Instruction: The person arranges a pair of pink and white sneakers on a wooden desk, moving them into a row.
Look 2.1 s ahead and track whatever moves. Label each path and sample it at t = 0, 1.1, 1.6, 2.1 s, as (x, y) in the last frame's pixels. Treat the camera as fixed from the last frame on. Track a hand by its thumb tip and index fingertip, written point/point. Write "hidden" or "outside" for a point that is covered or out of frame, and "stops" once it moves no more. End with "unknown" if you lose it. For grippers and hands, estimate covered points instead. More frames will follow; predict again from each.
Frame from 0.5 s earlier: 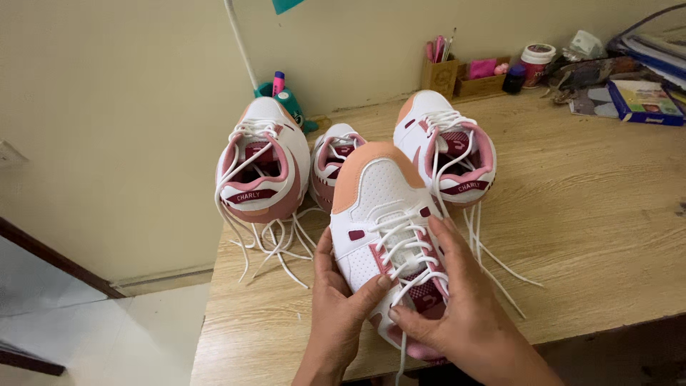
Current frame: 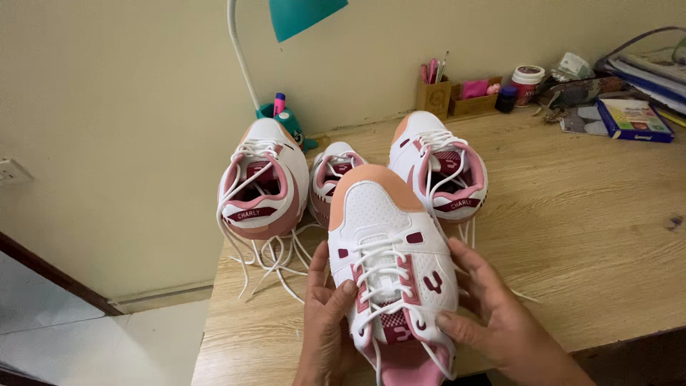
pink and white sneaker: (388, 273) (484, 117) (441, 133) (433, 155)
left hand: (354, 286)/(327, 242) (372, 259)/(330, 200) (382, 218)/(348, 176) (389, 168)/(380, 161)
right hand: (441, 319)/(452, 240) (555, 132)/(544, 106) (480, 112)/(469, 115) (458, 128)/(448, 121)

